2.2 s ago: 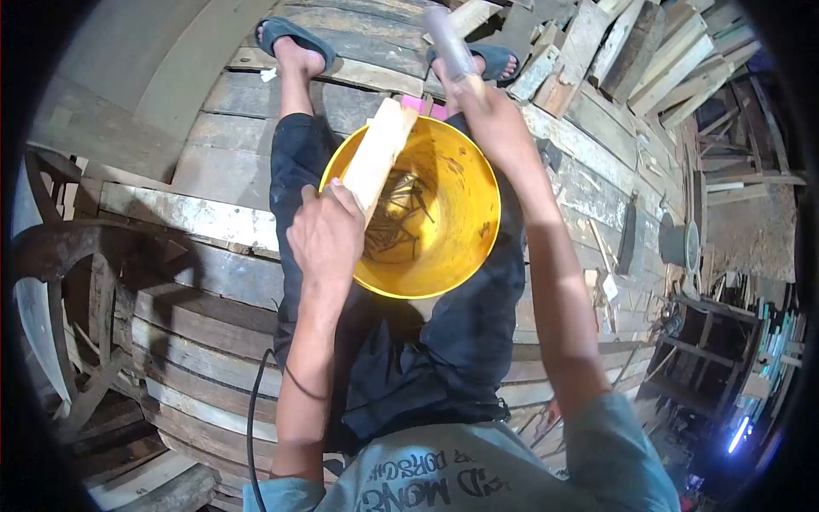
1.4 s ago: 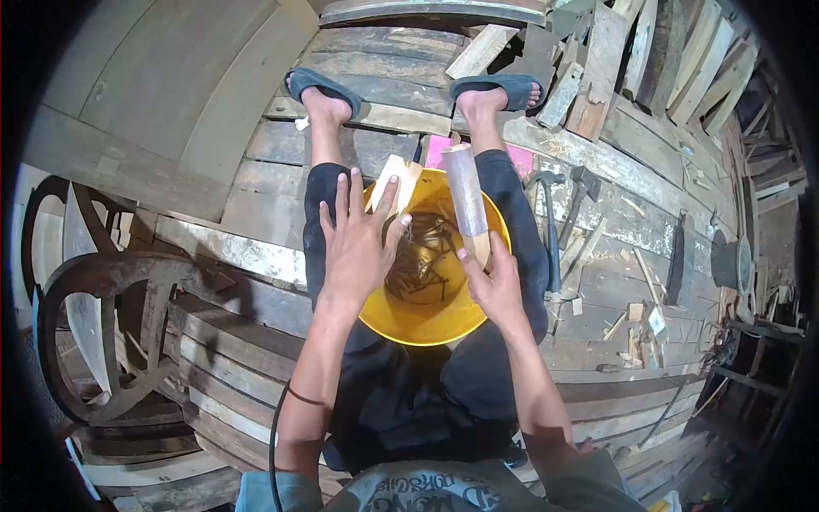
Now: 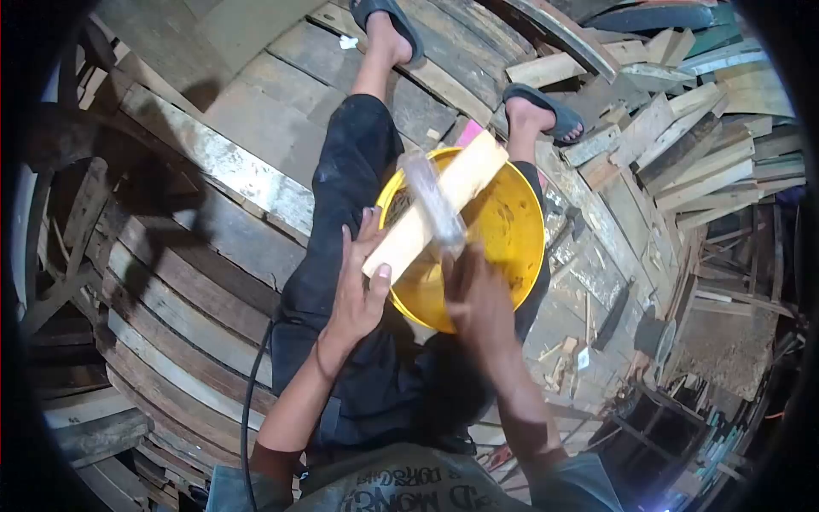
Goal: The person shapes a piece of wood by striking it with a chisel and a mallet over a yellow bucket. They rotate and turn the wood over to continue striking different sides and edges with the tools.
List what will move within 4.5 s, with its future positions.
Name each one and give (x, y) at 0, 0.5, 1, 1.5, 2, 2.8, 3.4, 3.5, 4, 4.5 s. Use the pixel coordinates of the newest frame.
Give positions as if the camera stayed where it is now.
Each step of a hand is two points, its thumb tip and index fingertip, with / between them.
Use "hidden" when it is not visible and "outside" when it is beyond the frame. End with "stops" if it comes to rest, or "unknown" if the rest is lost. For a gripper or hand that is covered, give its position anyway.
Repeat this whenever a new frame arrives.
wooden stick tool with gray wrapped end: (439, 218) (455, 164) (439, 245) (428, 283) (460, 190) (455, 203) (445, 235) (434, 271) (484, 176) (489, 174)
right hand: (440, 277)/(450, 257) (445, 232)/(467, 221) (435, 280)/(456, 265) (435, 308)/(454, 301) (459, 251)/(477, 247) (455, 255)/(471, 252) (452, 270)/(464, 262) (445, 290)/(460, 271) (476, 237)/(489, 238) (476, 227)/(487, 230)

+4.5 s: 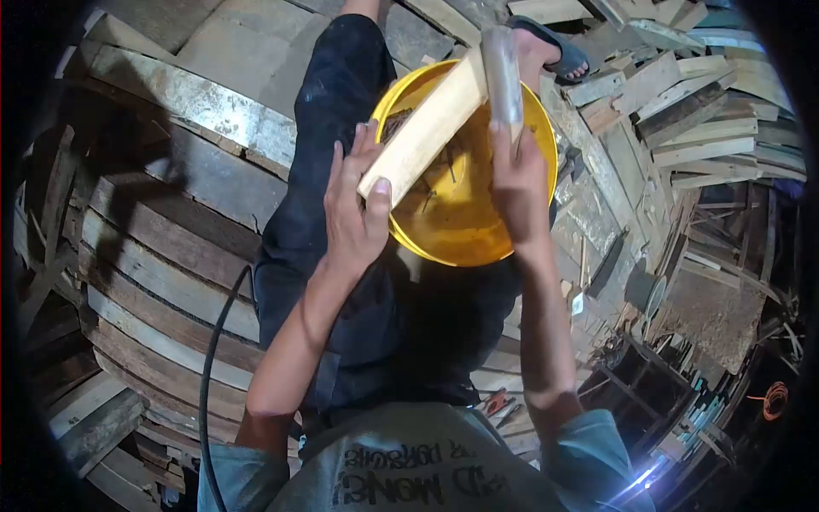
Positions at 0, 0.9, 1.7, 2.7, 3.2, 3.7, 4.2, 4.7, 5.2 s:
pale wooden block: (434, 123) (439, 123) (449, 124) (441, 127) (447, 124) (428, 130) (425, 123) (425, 119) (420, 133)
wooden stick tool with gray wrapped end: (504, 90) (449, 157) (414, 191) (498, 85) (431, 187) (503, 93) (512, 65) (452, 173) (497, 106)
right hand: (490, 146)/(499, 152) (480, 194)/(498, 182) (457, 207)/(473, 183) (499, 138)/(515, 132) (465, 208)/(482, 189) (495, 150)/(514, 145) (501, 126)/(519, 126) (462, 195)/(481, 171) (490, 157)/(507, 150)

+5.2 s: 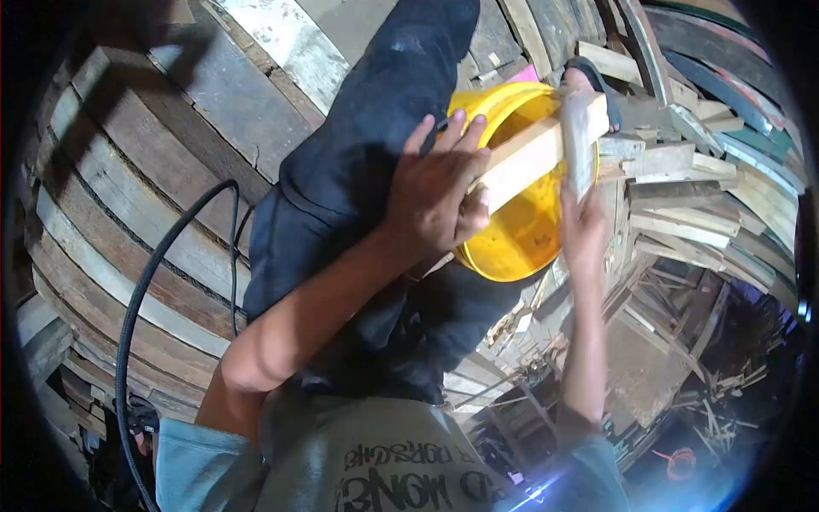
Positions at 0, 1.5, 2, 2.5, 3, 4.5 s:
wooden stick tool with gray wrapped end: (578, 151) (548, 187) (614, 130) (544, 180) (613, 129) (612, 127)
right hand: (556, 192)/(566, 189) (551, 205)/(568, 189) (608, 165)/(598, 173) (543, 202)/(558, 200) (578, 171)/(588, 183) (577, 170)/(585, 178)

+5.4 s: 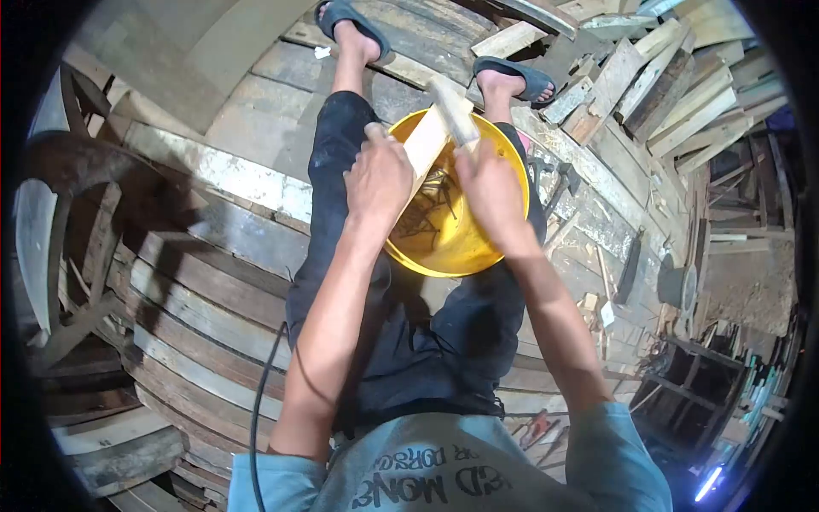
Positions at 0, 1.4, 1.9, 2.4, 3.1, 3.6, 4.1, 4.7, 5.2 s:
pale wooden block: (416, 154) (426, 158) (417, 155) (435, 175) (409, 169) (419, 152) (423, 155) (409, 165) (407, 160)
wooden stick tool with gray wrapped end: (457, 119) (480, 166) (462, 174) (524, 113) (398, 55) (513, 90) (491, 130) (418, 177) (442, 95)
left hand: (395, 142)/(379, 141) (446, 125)/(451, 98) (438, 82)/(429, 84) (373, 182)/(352, 147) (401, 216)/(376, 193) (439, 188)/(429, 139) (439, 165)/(435, 121) (409, 257)/(401, 223) (410, 247)/(404, 217)
right hand: (454, 160)/(476, 157) (452, 195)/(453, 186) (416, 202)/(425, 186) (492, 155)/(501, 138) (409, 99)/(419, 77) (496, 134)/(508, 116) (496, 164)/(499, 158) (452, 196)/(468, 178) (457, 142)/(473, 133)

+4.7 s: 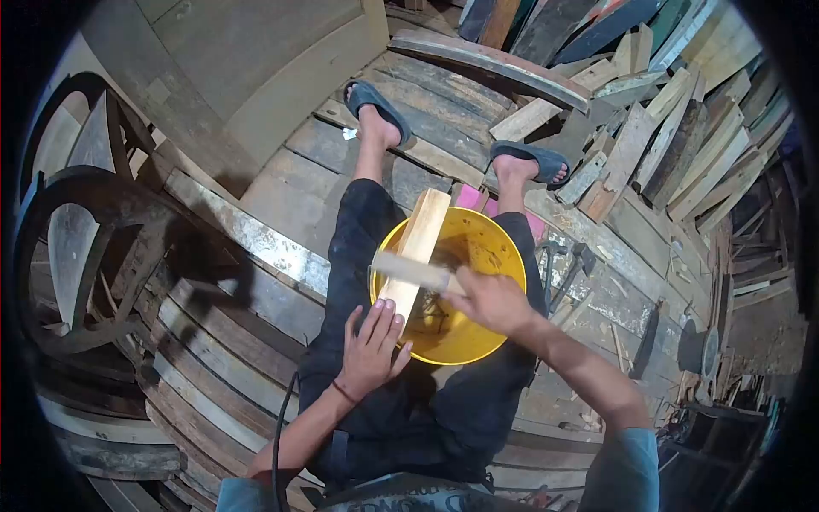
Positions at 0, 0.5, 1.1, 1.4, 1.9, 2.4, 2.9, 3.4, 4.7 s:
pale wooden block: (411, 262) (409, 258) (429, 267) stops
wooden stick tool with gray wrapped end: (418, 274) (444, 195) (499, 202) (433, 273) (424, 289) (441, 259) (463, 207) (423, 276) (477, 207)
right hand: (448, 293)/(465, 275) (455, 242)/(472, 232) (501, 239)/(517, 234) (455, 308)/(464, 287) (457, 304)/(475, 290) (468, 291)/(480, 275) (467, 259)/(487, 253) (456, 298)/(468, 276) (475, 260)/(489, 253)

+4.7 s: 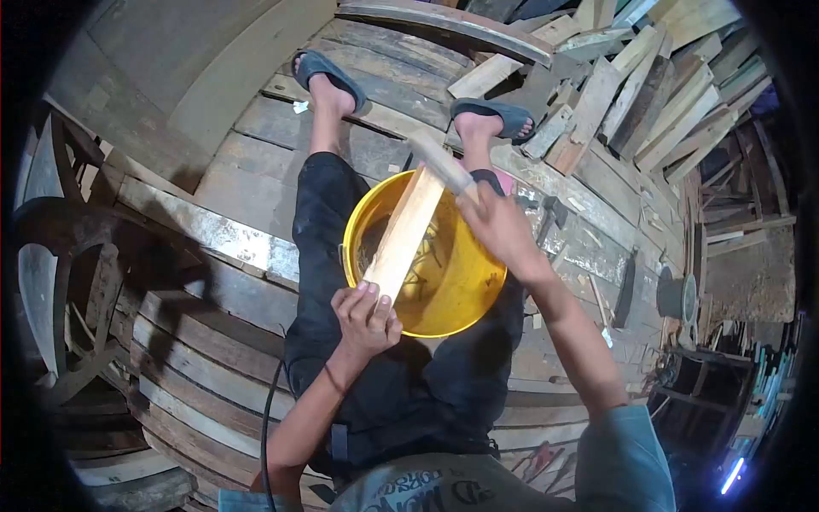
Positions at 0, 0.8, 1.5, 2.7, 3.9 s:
pale wooden block: (404, 234) (386, 255) (384, 222) (375, 205) (372, 211)
wooden stick tool with gray wrapped end: (445, 168) (491, 176) (430, 199) (393, 164) (392, 207)
left hand: (389, 313)/(387, 298) (398, 320)/(392, 298) (377, 307)/(373, 285) (365, 219)/(346, 209) (360, 226)/(347, 215)
right hand: (449, 225)/(462, 215) (488, 227)/(497, 219) (388, 248)/(406, 224) (414, 202)/(433, 195) (411, 247)/(429, 236)

